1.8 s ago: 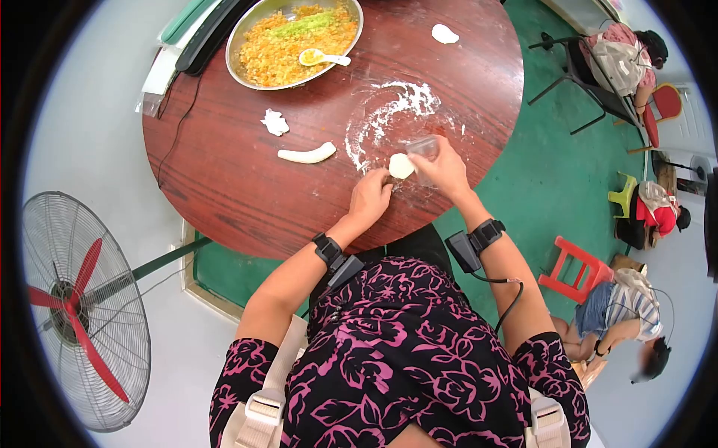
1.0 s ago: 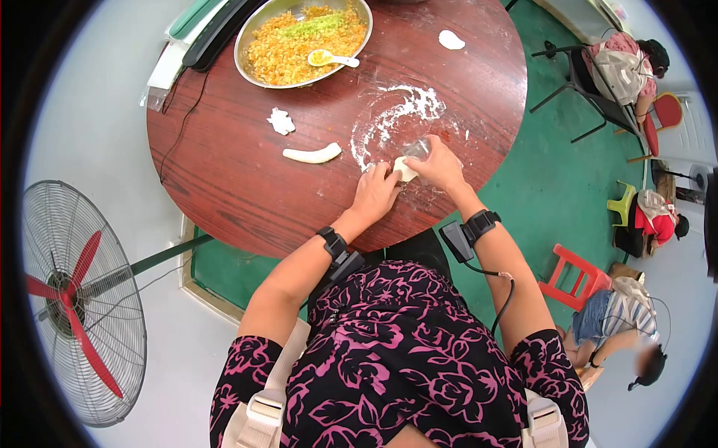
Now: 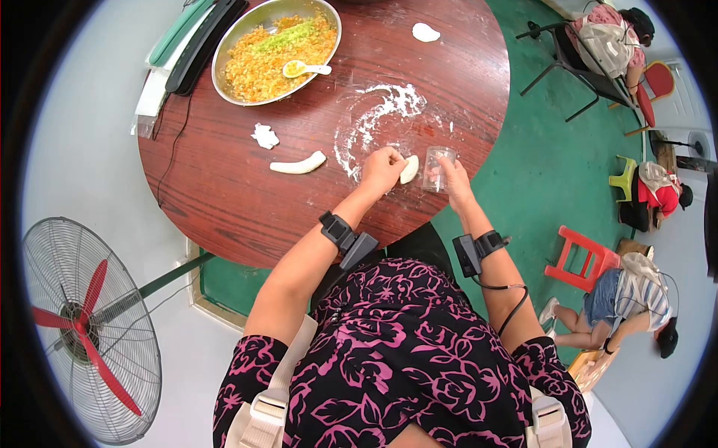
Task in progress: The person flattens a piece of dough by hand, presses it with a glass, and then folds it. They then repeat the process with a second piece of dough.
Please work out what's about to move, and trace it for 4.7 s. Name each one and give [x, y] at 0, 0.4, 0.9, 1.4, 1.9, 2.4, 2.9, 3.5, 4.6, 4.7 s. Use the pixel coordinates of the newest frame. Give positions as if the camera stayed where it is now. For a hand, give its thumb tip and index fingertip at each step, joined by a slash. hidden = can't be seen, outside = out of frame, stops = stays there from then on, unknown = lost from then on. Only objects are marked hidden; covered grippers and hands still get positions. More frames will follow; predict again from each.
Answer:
clear drinking glass: [439, 169] [415, 154] [392, 152] [396, 148] [395, 153] [393, 153] [402, 143] [417, 158] [443, 162] [444, 162]
flat round dough wrapper: [409, 169] [396, 160] [391, 156] [394, 162] [394, 158] [391, 156] [395, 162] [397, 159] [386, 152] [382, 148]
left hand: [401, 162]/[398, 164] [384, 183]/[380, 169] [386, 185]/[390, 166] [387, 183]/[386, 165] [386, 185]/[384, 162] [385, 187]/[384, 165] [385, 184]/[382, 165] [392, 155]/[386, 151] [393, 187]/[392, 164] [392, 185]/[387, 157]
right hand: [438, 156]/[437, 158] [404, 153]/[424, 135] [382, 158]/[403, 138] [385, 160]/[408, 141] [383, 162]/[410, 140] [381, 157]/[405, 137] [387, 147]/[416, 130] [404, 166]/[440, 138] [436, 161]/[455, 143] [436, 162]/[455, 143]

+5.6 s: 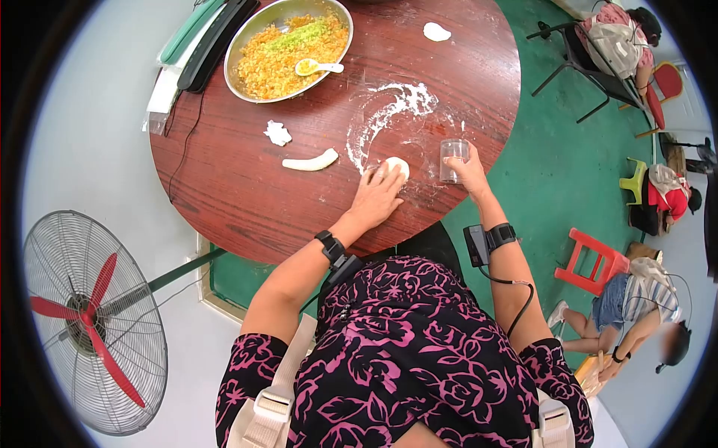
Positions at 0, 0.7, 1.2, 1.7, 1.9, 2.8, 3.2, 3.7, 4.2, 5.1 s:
clear drinking glass: [453, 160] [455, 162] [454, 162] [454, 162] [454, 161] [454, 162] [457, 162] [458, 162] [413, 167] [429, 152]
flat round dough wrapper: [396, 170] [394, 183] [389, 181] [380, 162] [378, 175] [431, 178] [426, 164] [416, 166] [412, 171] [412, 171]
left hand: [400, 202]/[405, 176] [389, 193]/[392, 184] [384, 172]/[389, 174] [377, 154]/[377, 158] [376, 170]/[370, 170] [431, 168]/[425, 159] [430, 207]/[432, 166] [418, 214]/[424, 173] [412, 230]/[413, 191] [406, 224]/[410, 193]
right hand: [446, 159]/[463, 142] [447, 160]/[464, 143] [447, 161]/[464, 142] [447, 160]/[464, 142] [447, 160]/[463, 142] [447, 161]/[464, 142] [455, 159]/[460, 144] [455, 160]/[461, 145] [415, 183]/[420, 144] [420, 154]/[437, 142]

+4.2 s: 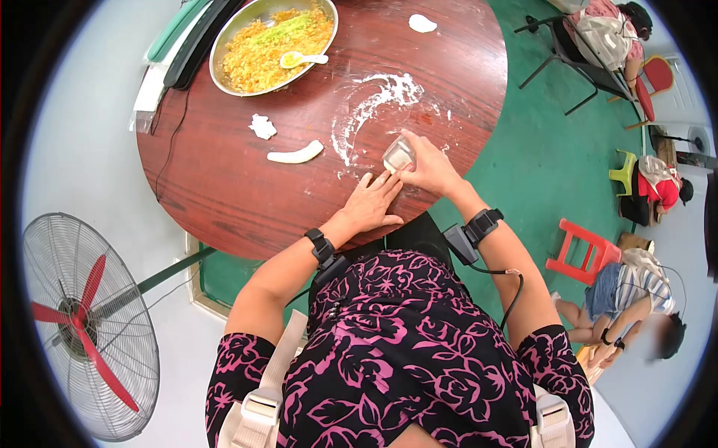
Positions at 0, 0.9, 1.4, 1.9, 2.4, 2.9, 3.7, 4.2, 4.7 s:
clear drinking glass: [399, 156] [415, 141] [394, 155] [387, 149] [442, 138] [444, 145] stops
flat round dough wrapper: [398, 160] [398, 161] [396, 160] [392, 156] [400, 158] [413, 179] [367, 134] [362, 110] [365, 147]
left hand: [400, 220]/[400, 181] [393, 215]/[397, 183] [406, 220]/[401, 179] [403, 221]/[402, 184] [396, 160]/[388, 148] [416, 180]/[415, 172] [364, 138]/[352, 143] [366, 114]/[358, 116] [361, 139]/[359, 135]
right hand: [401, 172]/[405, 133] [406, 143]/[423, 131] [398, 175]/[392, 140] [386, 167]/[390, 132] [440, 130]/[438, 132] [444, 139]/[440, 137] stops

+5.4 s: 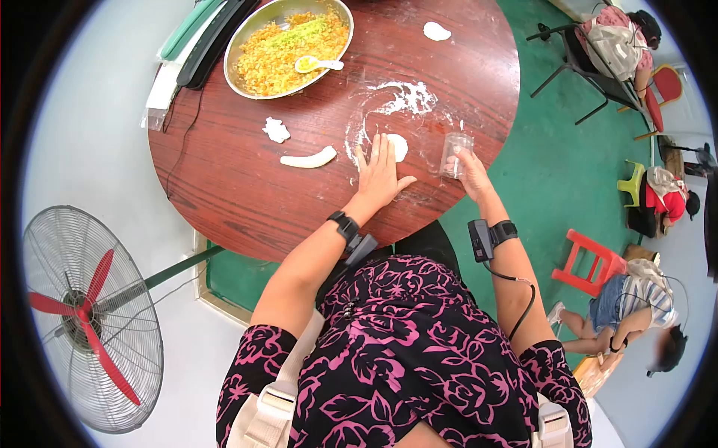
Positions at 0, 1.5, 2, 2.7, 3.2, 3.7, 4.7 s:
clear drinking glass: [455, 155] [456, 155] [457, 156] [455, 156] [395, 154] [400, 147] [391, 141]
left hand: [414, 178]/[390, 139] [407, 167]/[386, 129] [387, 144]/[375, 129] [391, 157]/[390, 152] [404, 203]/[400, 175] [402, 200]/[401, 172] [411, 207]/[404, 171]
right hand: [457, 151]/[453, 148] [457, 151]/[453, 148] [457, 151]/[454, 148] [455, 150]/[453, 148] [395, 170]/[401, 135] [394, 160]/[411, 125] [387, 158]/[389, 119]

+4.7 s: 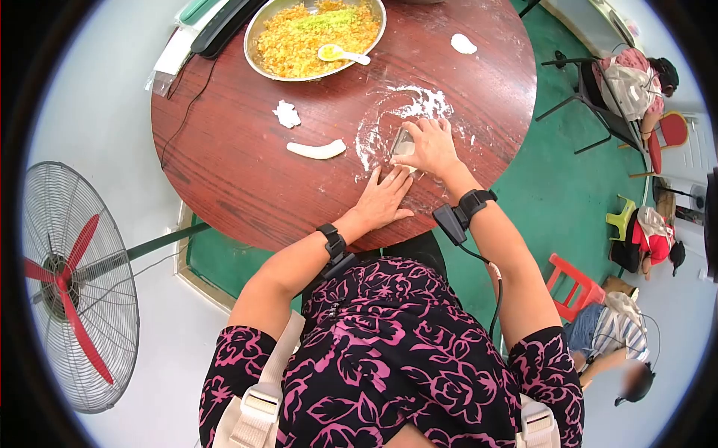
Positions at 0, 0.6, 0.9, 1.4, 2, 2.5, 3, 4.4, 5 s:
clear drinking glass: [404, 146] [436, 149] [410, 150] [396, 162] [394, 160] [390, 155] [452, 159] hidden [457, 157]
flat round dough wrapper: [406, 156] [405, 161] [402, 163] [399, 165] [397, 165] [396, 161] [404, 163] [407, 154] [475, 68]
left hand: [412, 214]/[411, 177] [402, 199]/[405, 169] [412, 216]/[411, 179] [405, 220]/[407, 185] [409, 220]/[409, 185] [407, 224]/[411, 188] [396, 166]/[387, 151] [398, 150]/[399, 150] [350, 158]/[346, 153]
right hand: [397, 161]/[405, 123] [423, 143]/[441, 137] [403, 164]/[415, 136] [393, 178]/[404, 141] [398, 177]/[391, 143] [387, 175]/[397, 132] [444, 158]/[456, 154] [409, 145]/[409, 145] [482, 73]/[484, 74]

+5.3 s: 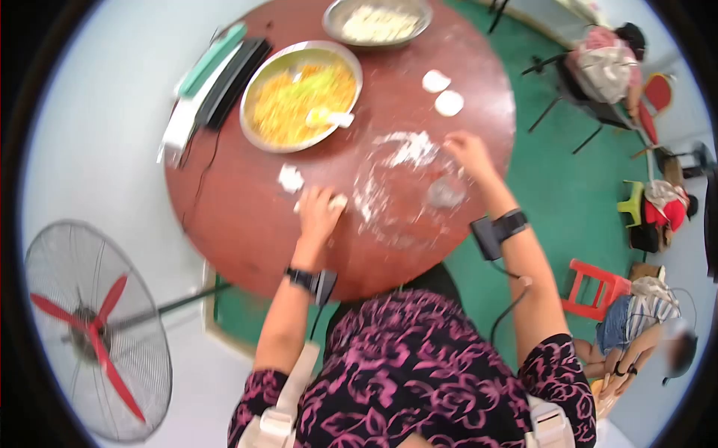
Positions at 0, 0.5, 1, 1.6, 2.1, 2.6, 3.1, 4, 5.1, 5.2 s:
long dough strip: [321, 204] [347, 217] [371, 228] [366, 247] [365, 248] [363, 251] [346, 220] [298, 221] [321, 244] [321, 244]
small dough lump: hidden hidden hidden hidden hidden hidden [400, 247] [400, 230] hidden hidden
left hand: [341, 204]/[335, 191] [351, 224]/[352, 212] [377, 233]/[378, 220] [377, 230]/[382, 231] [374, 231]/[380, 233] [373, 232]/[380, 236] [377, 248]/[381, 242] [343, 202]/[335, 188] [336, 169]/[378, 149] [347, 180]/[393, 162]
right hand: [446, 145]/[448, 137] [372, 228]/[373, 207] [378, 227]/[379, 220] [379, 244]/[375, 228] [381, 239]/[379, 228] [380, 244]/[376, 231] [394, 233]/[389, 235] [398, 215]/[398, 218] [329, 228]/[338, 191] [339, 200]/[358, 168]

